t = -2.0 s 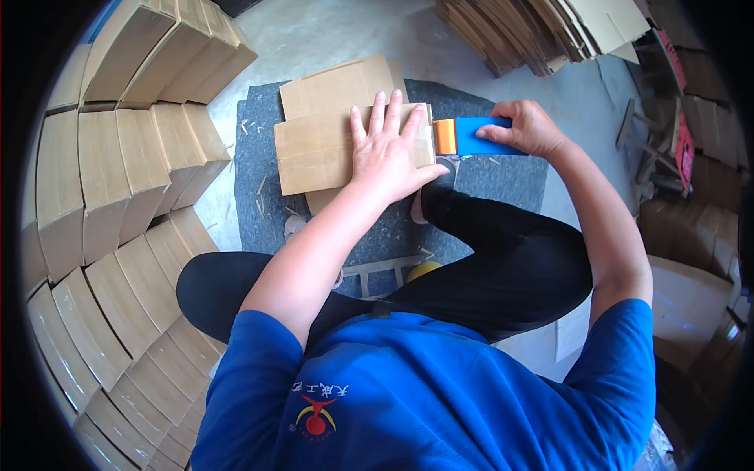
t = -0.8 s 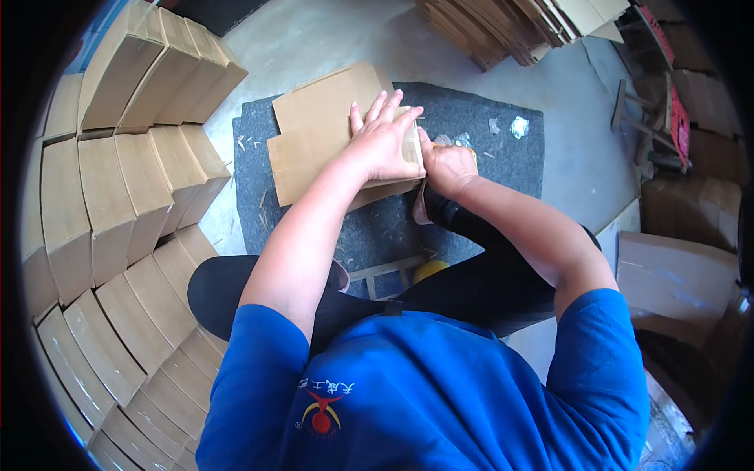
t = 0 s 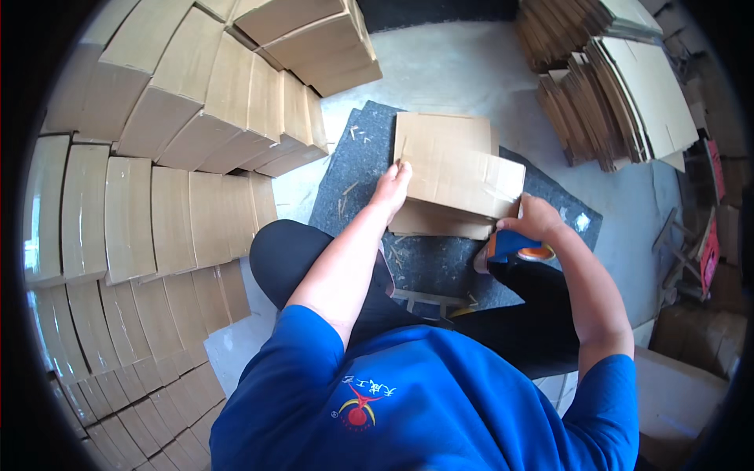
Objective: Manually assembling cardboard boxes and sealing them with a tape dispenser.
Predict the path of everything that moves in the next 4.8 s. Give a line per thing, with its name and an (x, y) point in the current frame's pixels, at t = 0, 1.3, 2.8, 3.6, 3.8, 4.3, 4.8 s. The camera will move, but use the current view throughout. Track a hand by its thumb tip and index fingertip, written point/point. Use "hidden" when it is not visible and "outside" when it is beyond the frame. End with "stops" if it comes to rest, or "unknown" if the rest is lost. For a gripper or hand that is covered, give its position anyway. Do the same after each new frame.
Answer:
blue and orange tape dispenser: (516, 247) outside (557, 136) (530, 182) (493, 219) (494, 222) (501, 235)
brown cardboard box: (457, 179) outside stops
brown cardboard box: (448, 132) (448, 132) (450, 176) (459, 166) (457, 185) (469, 184) (444, 166)
left hand: (407, 162)/(407, 161) (429, 129)/(439, 107) (392, 192)/(390, 191) (449, 197)/(438, 183) (457, 242)/(443, 207) (467, 198)/(462, 196) (406, 150)/(402, 157)
right hand: (500, 223)/(521, 212) outside (601, 158)/(595, 137) (549, 181)/(545, 177) (474, 191)/(494, 205) (470, 190)/(491, 200) (492, 213)/(499, 211)

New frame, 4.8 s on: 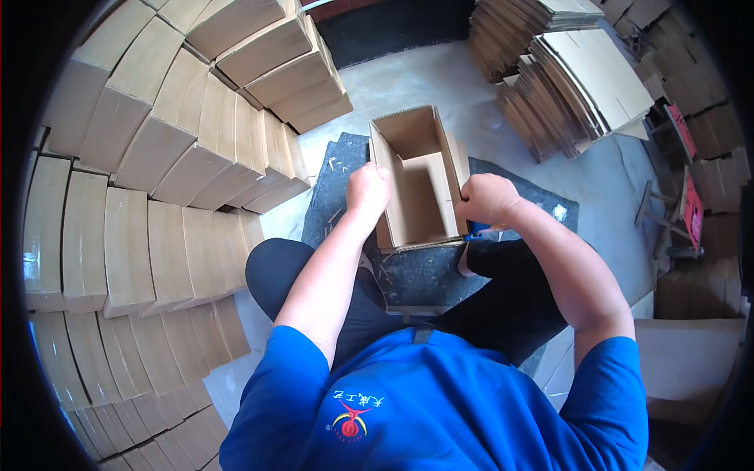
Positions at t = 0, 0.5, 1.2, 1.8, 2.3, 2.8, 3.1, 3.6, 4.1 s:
blue and orange tape dispenser: (478, 228) (462, 248) (459, 253) (459, 251) (487, 232) (483, 240) (485, 241) (478, 241) (485, 250)
left hand: (381, 166)/(378, 175) (399, 177)/(394, 159) (430, 200)/(426, 180) (426, 186)/(420, 160) (416, 162)/(383, 149) (431, 198)/(427, 180) (429, 168)/(424, 144) (430, 172)/(420, 147) (431, 173)/(427, 154)
right hand: (466, 209)/(472, 208) (450, 223)/(457, 225) (451, 222)/(455, 230) (449, 224)/(452, 233) (443, 229)/(445, 233) (434, 223)/(446, 212) (428, 223)/(448, 209) (417, 228)/(437, 202) (431, 253)/(440, 209)

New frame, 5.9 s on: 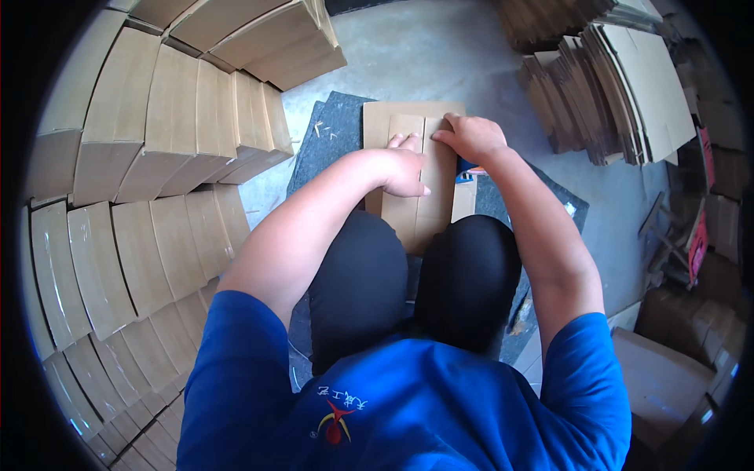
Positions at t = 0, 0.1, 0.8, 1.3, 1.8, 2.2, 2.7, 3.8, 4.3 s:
blue and orange tape dispenser: (468, 168) (469, 169) (470, 167) (472, 168) (523, 134) (499, 149) (484, 138) (477, 142) (516, 155)
left hand: (423, 192)/(418, 155) (425, 184)/(422, 148) (429, 136)/(410, 119) (432, 135)/(412, 120) (444, 97)/(462, 125) (437, 108)/(458, 126) (382, 121)/(384, 123) (438, 125)/(433, 128) (436, 122)/(427, 130)
right hand: (438, 135)/(453, 127) (438, 135)/(453, 127) (441, 140)/(455, 130) (440, 141)/(454, 127) (558, 124)/(554, 122) (530, 136)/(528, 136) (497, 122)/(506, 123) (486, 131)/(500, 139) (521, 148)/(538, 151)

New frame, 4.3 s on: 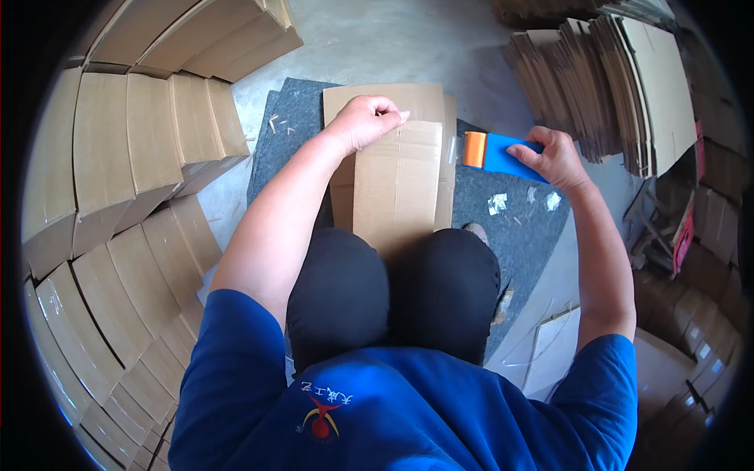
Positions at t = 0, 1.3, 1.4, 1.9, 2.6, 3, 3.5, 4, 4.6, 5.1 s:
blue and orange tape dispenser: (503, 155) (530, 253) (533, 302) (441, 276) (461, 247) (462, 249) (509, 262) (464, 254) (404, 280) (507, 218)
brown cardboard box: (397, 186) (397, 186) (397, 186) (397, 186) (396, 181) (401, 202) (395, 199) (393, 197) (398, 180) (411, 176)
left hand: (408, 116)/(397, 125) (438, 192)/(491, 216) (412, 313)/(490, 312) (373, 237)/(381, 234) (352, 211)/(356, 208) (398, 246)/(388, 205) (421, 268)/(404, 215) (419, 267)/(401, 214) (380, 128)/(358, 100) (323, 156)/(325, 170)
right hand: (510, 150)/(528, 150) (580, 274)/(584, 245) (572, 324)/(586, 293) (453, 282)/(476, 255) (468, 248)/(482, 234) (469, 251)/(483, 236) (512, 266)/(532, 256) (425, 253)/(432, 250) (403, 273)/(423, 264) (520, 204)/(531, 201)

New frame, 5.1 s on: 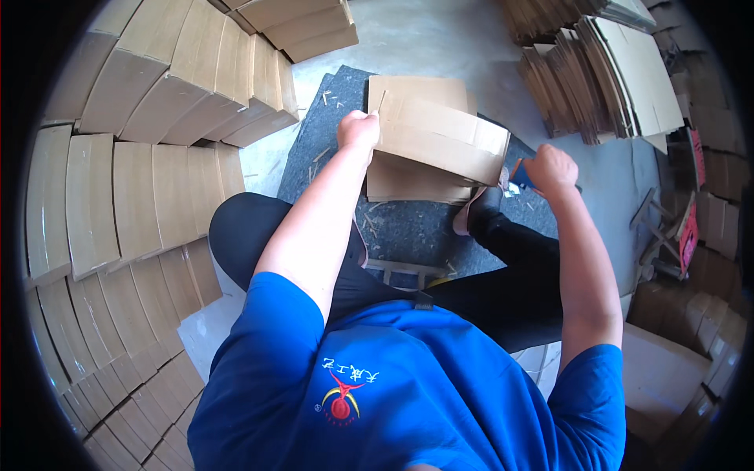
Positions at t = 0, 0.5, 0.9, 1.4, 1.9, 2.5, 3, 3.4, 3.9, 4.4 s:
blue and orange tape dispenser: (521, 175) (474, 151) (463, 164) (460, 127) (442, 126) (460, 132) (533, 167) (531, 167) (556, 176) (500, 169)
brown cardboard box: (442, 139) (426, 136) (426, 136) (426, 136) (424, 136) (437, 139) (444, 137) (451, 132) stops
left hand: (374, 111)/(373, 124) (412, 98)/(444, 124) (429, 144)/(440, 139) (374, 101)/(377, 102) (382, 115)/(380, 114) (390, 104)/(386, 114) (384, 104)/(381, 114) (505, 179)/(513, 133) (496, 174)/(498, 144) (488, 169)/(502, 139)
right hand: (531, 161)/(540, 162) (496, 149)/(501, 142) (483, 152)/(487, 154) (462, 113)/(482, 112) (447, 118)/(467, 115) (463, 121)/(485, 128) (538, 160)/(549, 168) (536, 161)/(548, 168) (559, 168)/(569, 176) (506, 172)/(512, 169)

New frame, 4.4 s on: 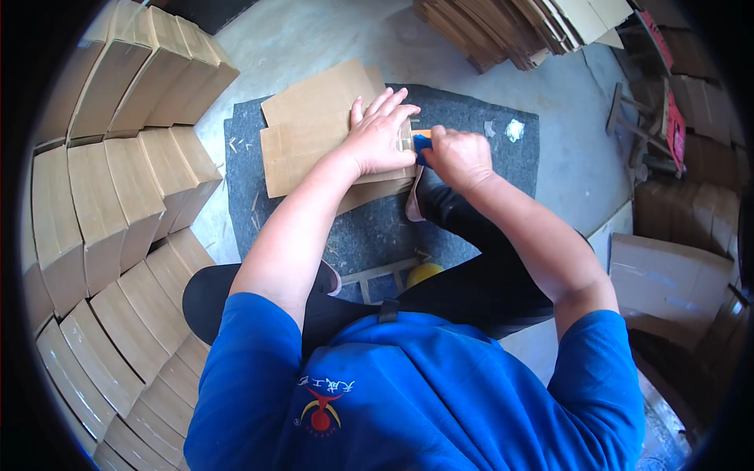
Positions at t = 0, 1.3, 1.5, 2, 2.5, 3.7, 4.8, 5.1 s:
blue and orange tape dispenser: (424, 147) (396, 200) (392, 186) outside hidden (417, 158) (406, 167) (398, 162)
brown cardboard box: (324, 100) (324, 100) (324, 100) (324, 100) (324, 100) (337, 141) (349, 148) (356, 144)
left hand: (408, 155)/(412, 113) (290, 147)/(291, 147) (284, 138)/(290, 145) unknown
right hand: (431, 148)/(438, 141) (392, 168)/(406, 153) (402, 138)/(406, 143) unknown

